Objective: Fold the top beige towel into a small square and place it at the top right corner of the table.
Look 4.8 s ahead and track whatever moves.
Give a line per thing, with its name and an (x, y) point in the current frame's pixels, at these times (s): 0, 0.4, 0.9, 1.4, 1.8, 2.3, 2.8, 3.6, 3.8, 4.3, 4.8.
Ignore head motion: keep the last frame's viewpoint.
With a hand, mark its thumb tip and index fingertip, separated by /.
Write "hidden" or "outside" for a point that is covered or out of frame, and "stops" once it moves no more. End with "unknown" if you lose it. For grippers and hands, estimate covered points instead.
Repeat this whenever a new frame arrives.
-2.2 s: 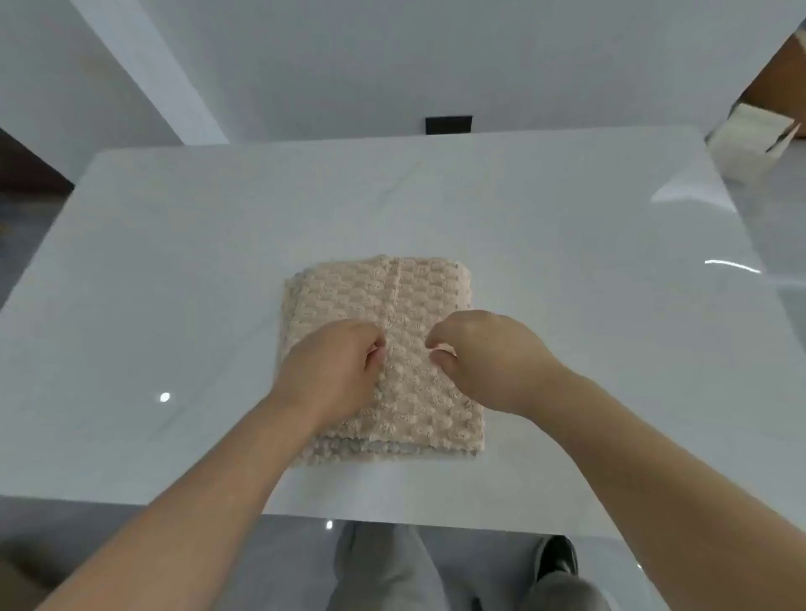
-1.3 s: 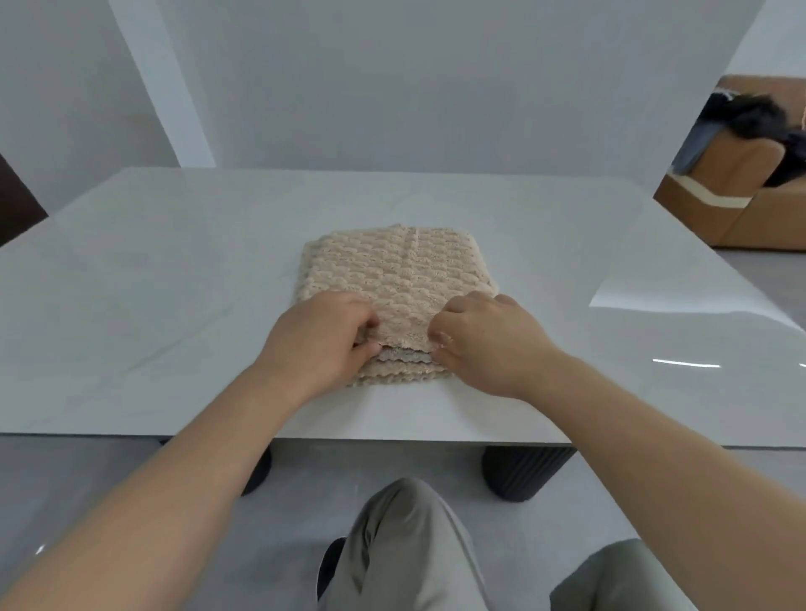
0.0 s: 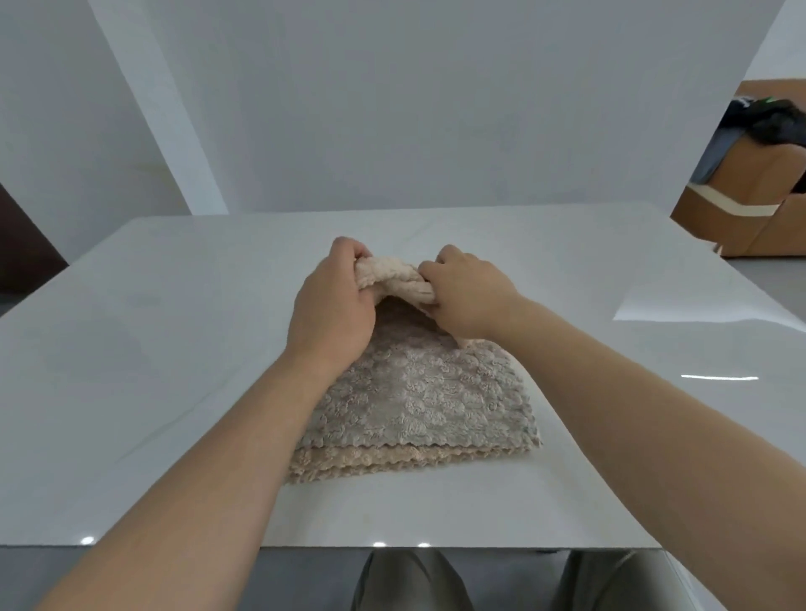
beige textured towel: (395, 280) (484, 254) (615, 333) (614, 343) (621, 342) (622, 339) (627, 332) (619, 330) (622, 329) (616, 332) (617, 334)
left hand: (371, 281)/(367, 255) (442, 256)/(451, 272) (587, 324)/(575, 310) (559, 320)/(557, 297) (564, 317)/(558, 299) (576, 318)/(576, 301) (570, 306)/(570, 289) (534, 315)/(565, 284) (544, 304)/(576, 280) (537, 308)/(564, 291) (560, 283)/(565, 315)
right hand: (424, 299)/(429, 279) (514, 225)/(503, 205) (637, 311)/(645, 303) (674, 329)/(655, 291) (691, 325)/(693, 309) (681, 321)/(690, 296) (713, 306)/(708, 282) (739, 300)/(711, 279) (735, 304)/(708, 285) (715, 306)/(697, 301) (703, 310)/(689, 319)

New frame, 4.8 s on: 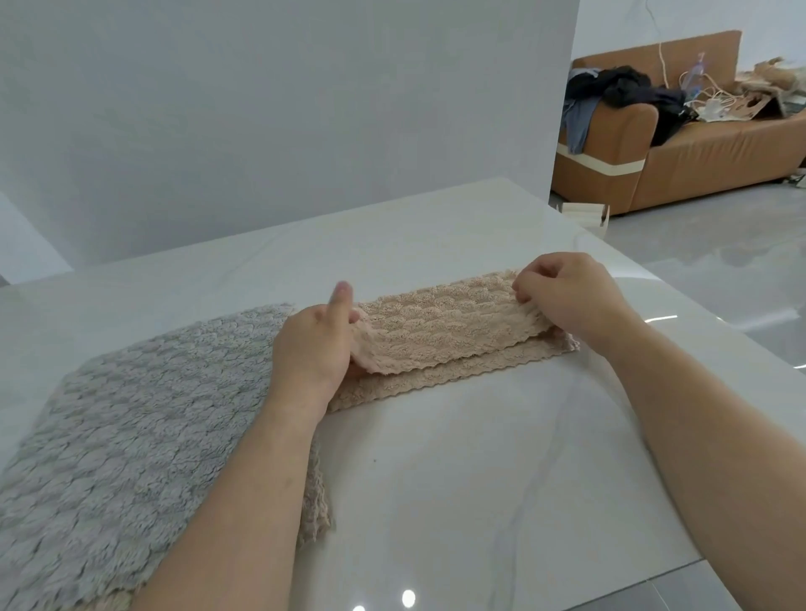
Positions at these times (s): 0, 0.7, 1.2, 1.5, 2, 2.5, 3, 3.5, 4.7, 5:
beige textured towel: (445, 331) (444, 335) (444, 335) (448, 334) (444, 335) (444, 335) (444, 335) (461, 333) (468, 327) (416, 360)
left hand: (349, 288)/(371, 325) (356, 355)/(357, 329) (357, 364)/(354, 334) (367, 361)/(345, 313) (432, 329)/(414, 294) (422, 332)/(383, 302) (406, 312)/(376, 325) (441, 305)/(415, 278) (447, 301)/(439, 286) (372, 273)/(394, 308)
right hand: (528, 282)/(517, 295) (527, 307)/(507, 308) (542, 314)/(510, 305) (536, 318)/(509, 301) (439, 322)/(432, 291) (472, 302)/(487, 275) (486, 297)/(500, 287) (521, 282)/(553, 286) (469, 259)/(471, 229) (407, 332)/(409, 270)

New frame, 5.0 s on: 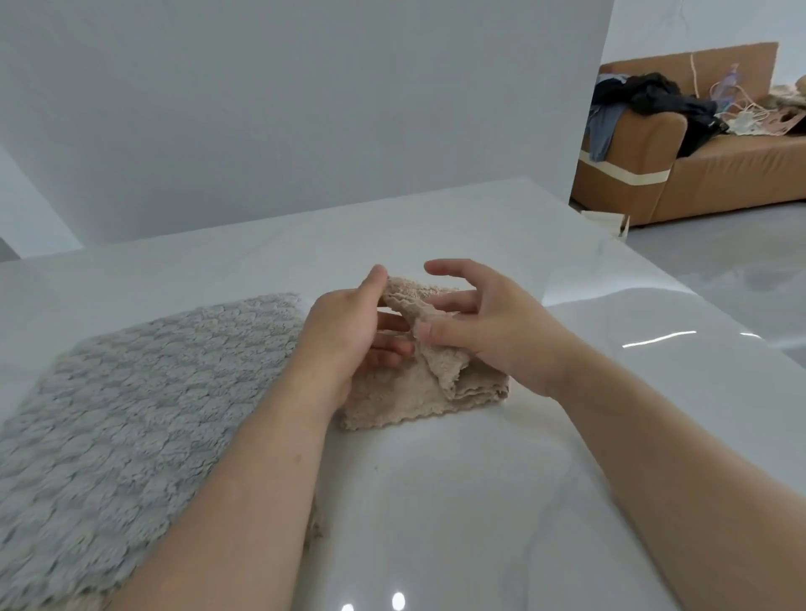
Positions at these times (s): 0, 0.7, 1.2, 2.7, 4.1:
beige textured towel: (426, 363) (419, 350) (414, 358) (416, 320) (436, 309)
left hand: (383, 267)/(405, 306) (365, 321)/(373, 318) (355, 322)/(349, 316) (371, 254)/(335, 220) (399, 282)/(408, 255)
right hand: (418, 332)/(424, 266) (458, 279)/(446, 286) (440, 304)/(439, 292) (463, 254)/(470, 268) (459, 266)/(460, 287)

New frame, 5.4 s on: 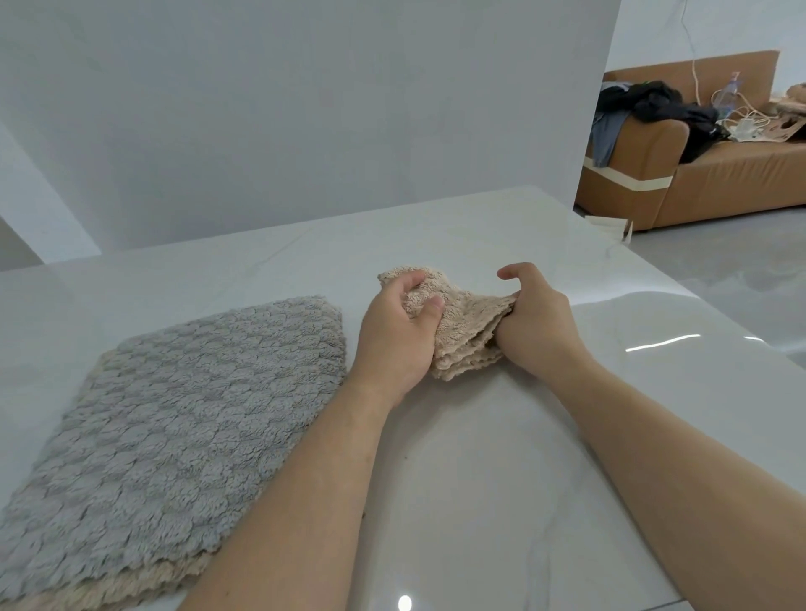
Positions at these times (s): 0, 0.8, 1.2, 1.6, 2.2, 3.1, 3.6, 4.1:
beige textured towel: (453, 321) (441, 304) (436, 314) (442, 323) (458, 319) (461, 319) (445, 313) (471, 263)
left hand: (437, 297)/(425, 271) (414, 303)/(396, 280) (416, 309)/(394, 294) (419, 317)/(405, 293) (435, 326)/(419, 287) (449, 326)/(421, 294) (429, 351)/(449, 307) (467, 289)/(479, 257)
right hand: (509, 317)/(501, 273) (492, 312)/(487, 295) (506, 320)/(497, 297) (507, 302)/(494, 310) (511, 309)/(513, 312) (478, 308)/(477, 285) (486, 317)/(464, 302) (515, 271)/(493, 256)

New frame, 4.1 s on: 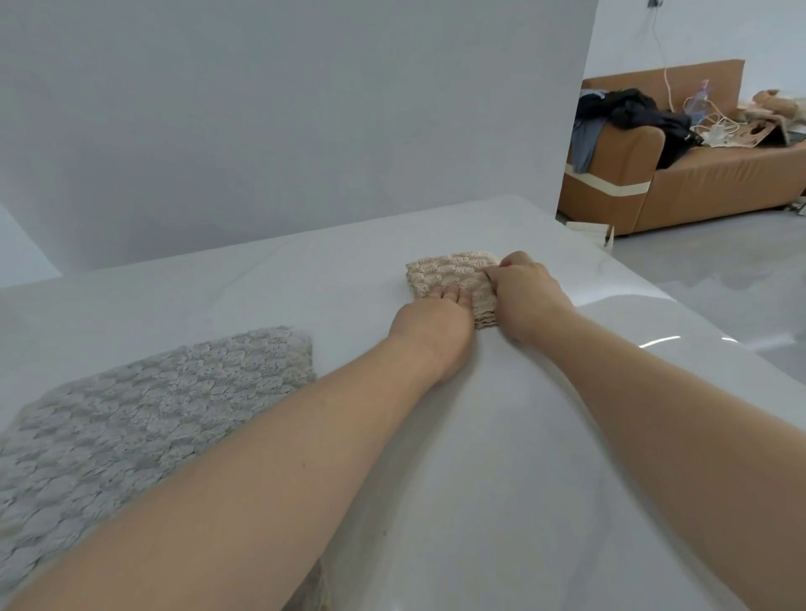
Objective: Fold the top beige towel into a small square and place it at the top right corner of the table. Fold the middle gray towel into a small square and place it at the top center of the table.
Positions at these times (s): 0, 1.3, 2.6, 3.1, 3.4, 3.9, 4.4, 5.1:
beige textured towel: (455, 283) (474, 249) stops
gray textured towel: (151, 447) (151, 447) (151, 447) (236, 463) (239, 459) (234, 456) (237, 470) (227, 447)
left hand: (450, 314)/(463, 277) (468, 243)/(448, 227) (132, 412)/(107, 382) (46, 427)/(37, 404) (39, 423)/(40, 390) (7, 394)/(38, 397) (91, 412)/(97, 416) (14, 398)/(99, 436)
right hand: (502, 291)/(478, 275) (487, 234)/(485, 220) (297, 349)/(319, 385) (274, 364)/(291, 348) (281, 366)/(284, 349) (290, 367)/(282, 355) (279, 386)/(253, 408) (263, 373)/(242, 377)

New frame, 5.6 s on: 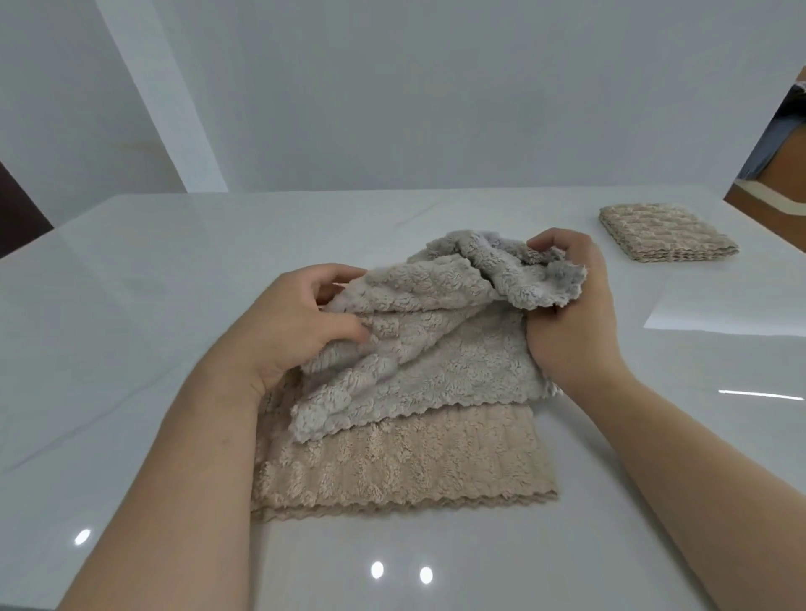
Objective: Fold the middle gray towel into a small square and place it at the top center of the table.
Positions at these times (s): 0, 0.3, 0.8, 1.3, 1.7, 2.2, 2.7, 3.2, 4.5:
gray textured towel: (435, 328) (434, 307) (445, 326) (448, 327) (438, 330) (439, 335) (439, 335) (434, 337) (430, 339)
left hand: (375, 342)/(376, 281) (333, 273)/(339, 246) (374, 324)/(401, 294) (351, 294)/(369, 294) (357, 294)/(346, 296) (355, 332)/(358, 300) (355, 339)/(361, 301) (361, 361)/(361, 314) (374, 308)/(348, 295)
right hand: (537, 301)/(531, 246) (548, 298)/(542, 243) (538, 303)/(521, 267) (556, 299)/(531, 286) (536, 299)/(524, 297) (561, 319)/(526, 302) (558, 324)/(523, 307) (539, 342)/(517, 321) (487, 305)/(516, 292)

